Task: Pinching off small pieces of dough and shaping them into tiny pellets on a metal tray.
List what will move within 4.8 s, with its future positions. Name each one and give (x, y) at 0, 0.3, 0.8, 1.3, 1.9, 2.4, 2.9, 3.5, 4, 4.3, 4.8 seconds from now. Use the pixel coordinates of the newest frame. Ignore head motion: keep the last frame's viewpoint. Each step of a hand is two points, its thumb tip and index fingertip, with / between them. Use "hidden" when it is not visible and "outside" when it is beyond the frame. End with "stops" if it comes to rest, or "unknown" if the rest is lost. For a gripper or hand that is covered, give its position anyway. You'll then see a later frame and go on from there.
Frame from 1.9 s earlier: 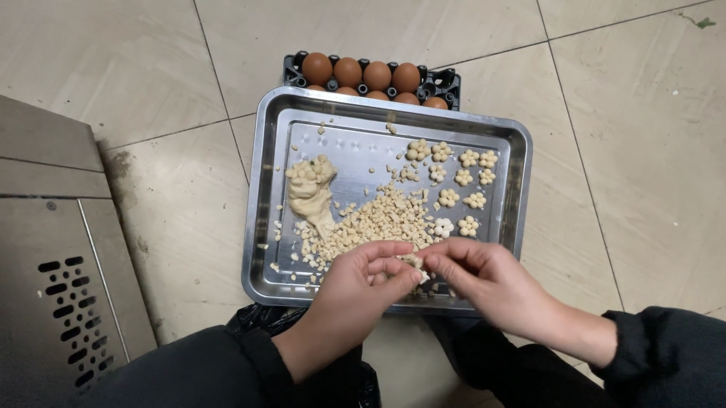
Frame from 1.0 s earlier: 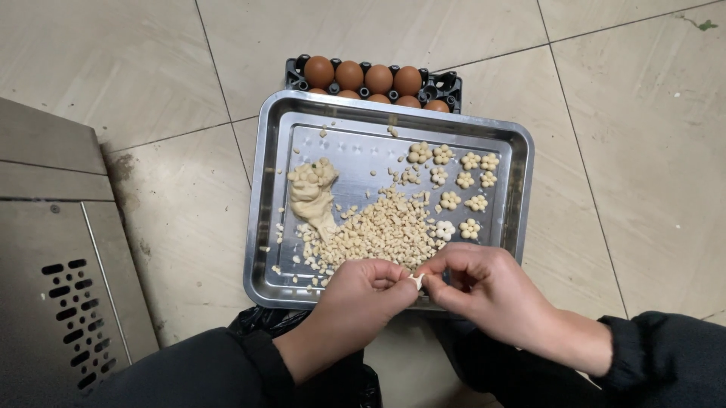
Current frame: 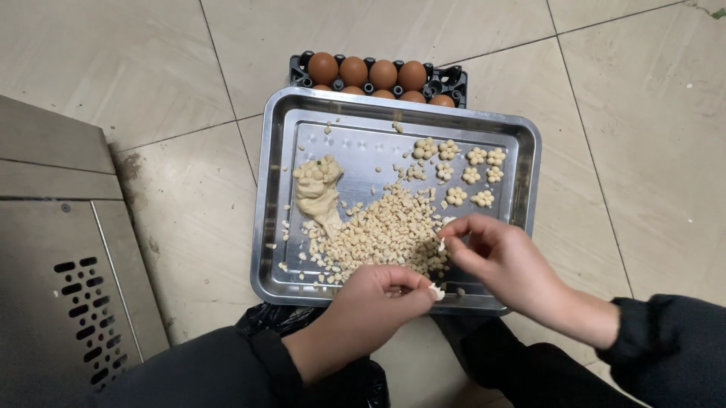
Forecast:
small piece of dough: hidden hidden hidden hidden (351, 214) (379, 261) (396, 265) (417, 271) (410, 268) (409, 260) (411, 269)
left hand: (427, 293)/(433, 301) (403, 268)/(397, 292) (335, 237)/(344, 228) (336, 219)/(328, 216) (349, 231)/(340, 204) (339, 209)/(333, 204) (444, 281)/(455, 290) (422, 278)/(431, 292) (414, 276)/(423, 282) (413, 266)/(420, 285) (419, 276)/(424, 291)
right hand: (448, 253)/(439, 246) (443, 257)/(435, 250) (447, 260)/(427, 260) (413, 251)/(397, 247) (351, 224)/(350, 216) (384, 265)/(368, 263) (441, 290)/(425, 280) (442, 283)/(421, 271) (449, 247)/(452, 258) (437, 264)/(426, 250) (451, 251)/(448, 251)

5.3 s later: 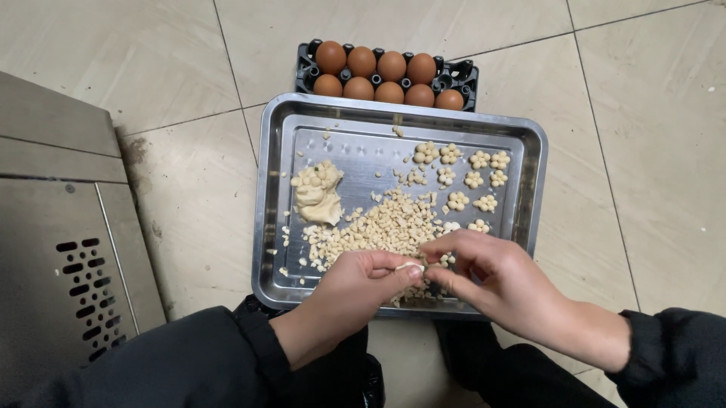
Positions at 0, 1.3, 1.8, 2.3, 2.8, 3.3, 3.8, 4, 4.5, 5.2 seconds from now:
small piece of dough: (411, 266) (417, 271) (417, 267) (417, 263) (422, 260) (417, 267) (426, 272) (421, 264) (432, 286) (421, 259)
left hand: (412, 275)/(422, 280) (416, 278)/(426, 289) (416, 274)/(423, 284) (415, 270)/(425, 271) (417, 270)/(427, 283) (412, 270)/(428, 272) (418, 275)/(429, 272) (411, 268)/(419, 259) (423, 281)/(429, 288) (414, 262)/(424, 262)
right hand: (433, 281)/(421, 262) (461, 233)/(458, 234) (431, 283)/(421, 268) (452, 245)/(448, 250) (441, 259)/(437, 257) (430, 273)/(425, 253) (461, 241)/(449, 232) (433, 271)/(416, 260) (462, 224)/(454, 222) (436, 260)/(430, 258)

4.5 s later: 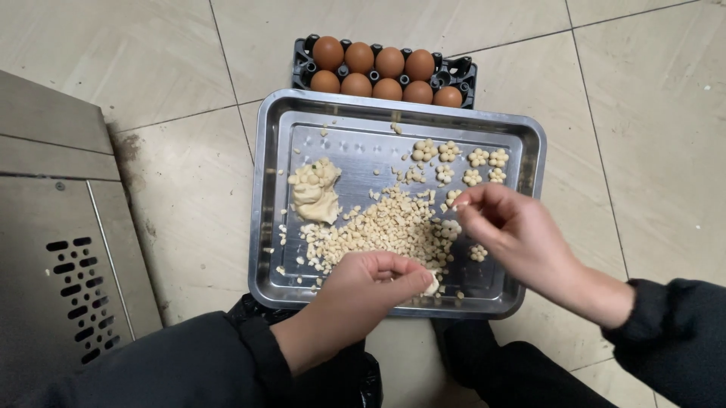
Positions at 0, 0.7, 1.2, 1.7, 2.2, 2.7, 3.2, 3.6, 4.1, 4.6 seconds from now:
small piece of dough: (430, 283) (419, 256) (423, 260) (412, 256) (417, 263) (413, 251) (420, 267) (414, 253) (414, 257) (415, 259)
left hand: (422, 278)/(427, 285) (412, 260)/(422, 259) (411, 267)/(418, 266) (406, 260)/(416, 255) (409, 266)/(419, 263) (401, 257)/(414, 251) (409, 269)/(422, 267) (403, 260)/(402, 236) (408, 265)/(414, 253) (408, 258)/(415, 256)
right hand: (460, 221)/(452, 219) (434, 257)/(428, 255) (471, 208)/(452, 224) (431, 258)/(424, 255) (438, 255)/(430, 260) (449, 236)/(433, 228) (458, 222)/(450, 226) (433, 255)/(424, 250) (453, 226)/(456, 239) (427, 271)/(415, 259)

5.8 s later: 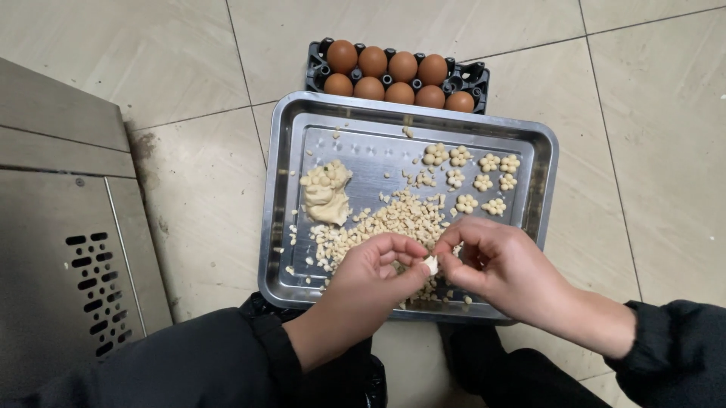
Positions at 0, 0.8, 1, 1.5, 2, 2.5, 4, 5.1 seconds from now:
right hand: (443, 262)/(440, 263) (462, 237)/(454, 239) (461, 253)/(442, 239) (474, 224)/(458, 218) (448, 256)/(443, 257) (451, 251)/(443, 253) (441, 268)/(425, 261) (467, 233)/(461, 239)

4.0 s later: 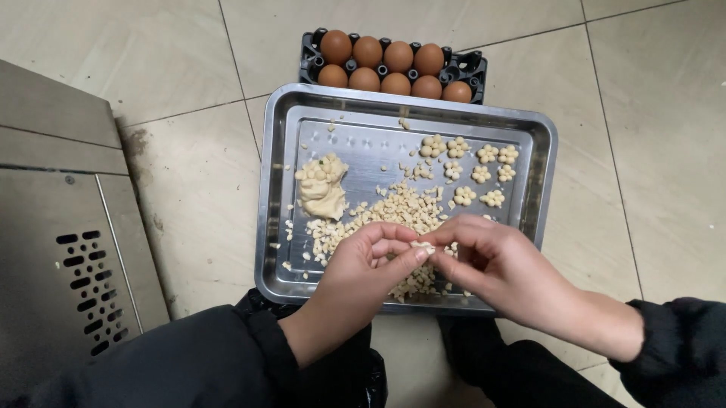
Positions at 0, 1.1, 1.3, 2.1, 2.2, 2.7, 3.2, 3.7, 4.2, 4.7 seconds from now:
small piece of dough: (423, 247) (422, 246) (426, 246) (418, 253) (424, 249) (428, 254) (440, 226) (430, 249) (463, 212) hidden
left hand: (418, 259)/(422, 242) (416, 261)/(422, 265) (419, 261)/(428, 260) (418, 267)/(423, 266) (420, 264)/(425, 262) (422, 267)/(426, 264) (416, 252)/(410, 260) (419, 258)/(430, 253) (406, 251)/(403, 267) (393, 236)/(391, 260)
right hand: (438, 262)/(422, 254) (464, 226)/(458, 232) (455, 235)/(452, 239) (466, 226)/(459, 230) (474, 218)/(466, 223) (443, 263)/(442, 268) (454, 235)/(448, 240) (435, 267)/(439, 266) (469, 230)/(463, 241) (445, 252)/(446, 255)

